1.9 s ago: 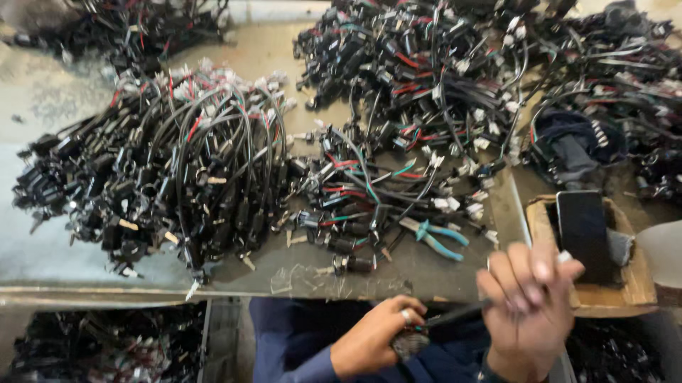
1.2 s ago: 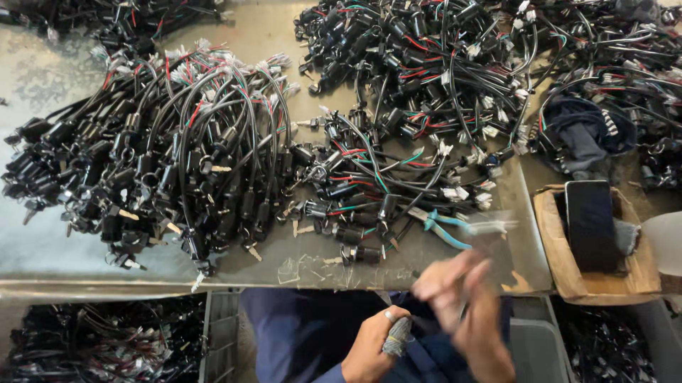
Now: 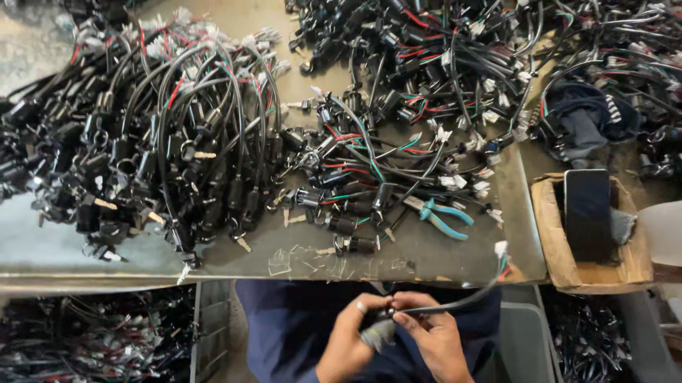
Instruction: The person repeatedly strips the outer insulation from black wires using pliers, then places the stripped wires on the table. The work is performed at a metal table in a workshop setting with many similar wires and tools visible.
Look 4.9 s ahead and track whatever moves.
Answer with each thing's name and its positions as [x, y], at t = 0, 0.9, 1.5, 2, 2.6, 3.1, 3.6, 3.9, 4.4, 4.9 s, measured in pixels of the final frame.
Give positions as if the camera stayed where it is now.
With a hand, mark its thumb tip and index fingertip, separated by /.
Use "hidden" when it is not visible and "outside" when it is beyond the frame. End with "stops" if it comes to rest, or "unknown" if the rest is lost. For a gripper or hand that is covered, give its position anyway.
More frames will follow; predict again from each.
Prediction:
teal-handled needle-nose pliers: [434, 212] [434, 212] [434, 212] [434, 212] [433, 211] [457, 249] [417, 325] [427, 318] [425, 300] [416, 307]
black key switch with cable: [428, 310] [404, 270] [431, 298] [449, 278] [413, 245] [406, 250] [414, 286] [416, 304] [401, 257] [400, 258]
left hand: [393, 325]/[389, 303] [383, 301]/[382, 278] [417, 330]/[414, 312] [432, 309]/[430, 294] [395, 277]/[394, 272] [388, 274]/[387, 269] [388, 296]/[399, 287] [400, 322]/[401, 294] [392, 302]/[389, 285] [377, 313]/[373, 284]
right hand: [397, 318]/[399, 298] [401, 315]/[400, 289] [414, 333]/[406, 320] [432, 317]/[423, 291] [436, 232]/[459, 207] [450, 260]/[466, 248] [412, 342]/[411, 311] [431, 324]/[423, 301] [434, 309]/[424, 286] [422, 314]/[414, 296]

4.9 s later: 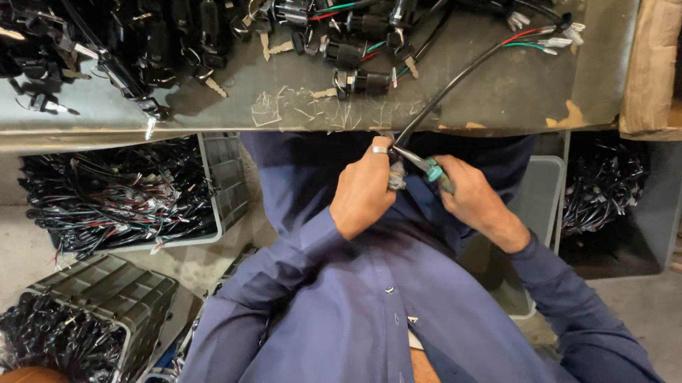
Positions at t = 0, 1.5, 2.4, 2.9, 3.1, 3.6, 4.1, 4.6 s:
teal-handled needle-nose pliers: [435, 172] [429, 189] [498, 85] [523, 68] stops
black key switch with cable: hidden hidden outside [489, 159] [481, 204] [504, 183] [496, 148] [465, 174]
left hand: [387, 177]/[385, 144] [387, 194]/[390, 140] outside [412, 180]/[415, 166] [423, 214]/[453, 202] [435, 217]/[440, 199] [415, 190]/[427, 180] [404, 198]/[413, 169]
right hand: [440, 180]/[434, 159] [418, 208]/[421, 185] [509, 125]/[527, 92] outside [674, 189]/[619, 197] outside [460, 176]/[455, 158] [419, 183]/[426, 178]

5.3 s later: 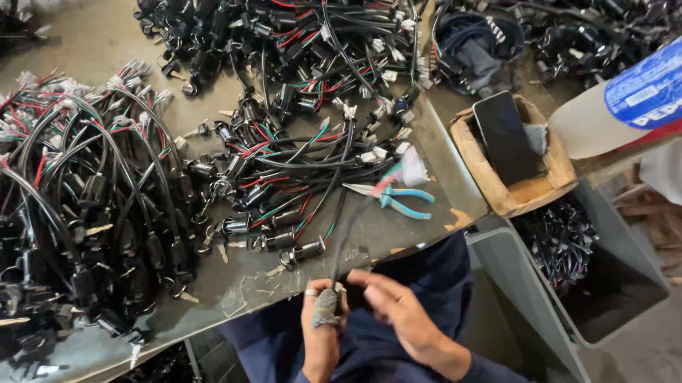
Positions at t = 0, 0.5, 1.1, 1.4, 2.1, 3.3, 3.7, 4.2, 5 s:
teal-handled needle-nose pliers: [389, 196] [389, 196] [389, 196] [389, 196] [375, 283] [371, 284] [365, 295] [367, 297] [361, 222]
black key switch with cable: [341, 250] [353, 254] [363, 266] [345, 244] [357, 264] [333, 244] [328, 244] [341, 256] hidden
left hand: [333, 289]/[335, 283] [344, 298]/[333, 275] [355, 301]/[352, 287] [320, 293]/[326, 279] [334, 286]/[337, 267] [330, 306]/[318, 283] [322, 309]/[310, 281] [344, 317]/[342, 288] [246, 203]/[237, 159]
right hand: [363, 295]/[348, 279] [360, 322]/[347, 295] [358, 323]/[348, 311] [341, 286]/[342, 264] [388, 292]/[365, 271] [379, 293]/[364, 279] [366, 311]/[360, 290] [359, 305]/[351, 294] [374, 237]/[366, 210]

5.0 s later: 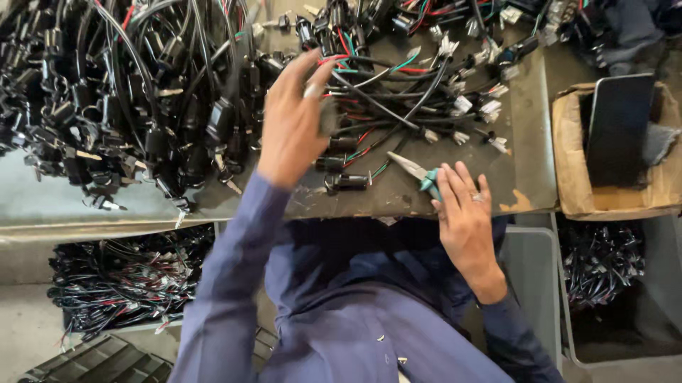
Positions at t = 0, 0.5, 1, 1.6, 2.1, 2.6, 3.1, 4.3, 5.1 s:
teal-handled needle-nose pliers: [429, 181] [432, 161] stops
black key switch with cable: [357, 90] [356, 76] [386, 41] [432, 205] [452, 205] [425, 167] [443, 193] [412, 186] [418, 187]
left hand: [322, 118]/[333, 66] [314, 80]/[328, 63] [346, 75]/[349, 46] [407, 256]/[408, 230] [392, 252]/[403, 234] [396, 215]/[406, 201] [393, 224]/[392, 193] [379, 216]/[377, 197] [375, 209]/[389, 194]
right hand: [436, 201]/[441, 171] [438, 185]/[442, 171] [398, 149]/[378, 122] [504, 103]/[473, 137] [607, 110]/[560, 141] [414, 202]/[406, 191] [418, 207]/[417, 197] [398, 240]/[394, 214] [392, 226]/[392, 208]

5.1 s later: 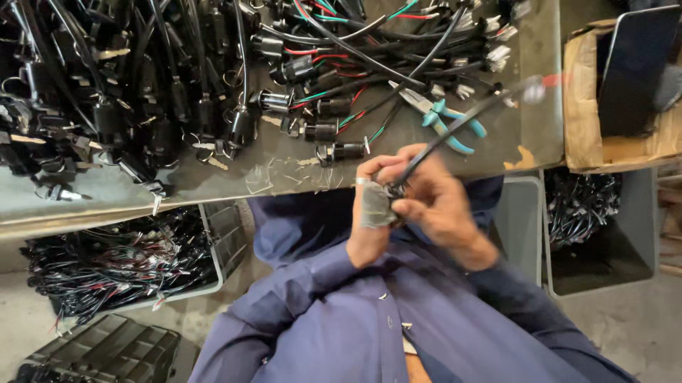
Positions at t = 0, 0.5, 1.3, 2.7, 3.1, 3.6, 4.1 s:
teal-handled needle-nose pliers: [438, 115] [424, 223] [424, 210] [403, 217] [401, 221] [395, 215] [399, 220]
black key switch with cable: [426, 152] [409, 144] [399, 143] [383, 149] [386, 151] [394, 156] [393, 159]
left hand: [378, 179]/[392, 160] [375, 175]/[381, 170] [386, 212]/[383, 180] [365, 210]/[357, 190] [356, 218]/[354, 189] [376, 230]/[375, 186] [378, 227]/[379, 184]
right hand: [397, 197]/[396, 176] [415, 242]/[419, 214] [432, 223]/[419, 188] [402, 226]/[403, 214] [399, 238]/[396, 215] [393, 231]/[384, 206] [391, 227]/[386, 210]

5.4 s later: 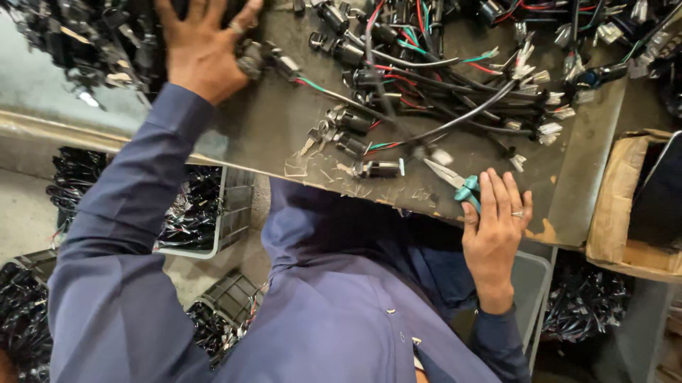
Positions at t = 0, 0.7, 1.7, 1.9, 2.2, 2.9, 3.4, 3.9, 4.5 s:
teal-handled needle-nose pliers: [467, 190] [523, 181] [542, 202] stops
black key switch with cable: [346, 101] [351, 118] [474, 228] [463, 263] [480, 263] [464, 235] [449, 257] [440, 215] [447, 211]
large bundle of wired key switches: [123, 27] [63, 1] stops
left hand: [258, 56]/[254, 4] [296, 166]/[322, 113] [421, 259]/[424, 237] [431, 301]/[443, 273] [427, 283]/[438, 273] [407, 269]/[416, 247] [386, 283]/[412, 255] [391, 250]/[391, 228] [412, 260]/[413, 230]
right hand: [464, 201]/[484, 174] [496, 189]/[521, 170] outside [653, 260]/[577, 272] outside [430, 258]/[433, 246] [411, 262]/[414, 254] [412, 260]/[404, 235] [413, 260]/[412, 242]

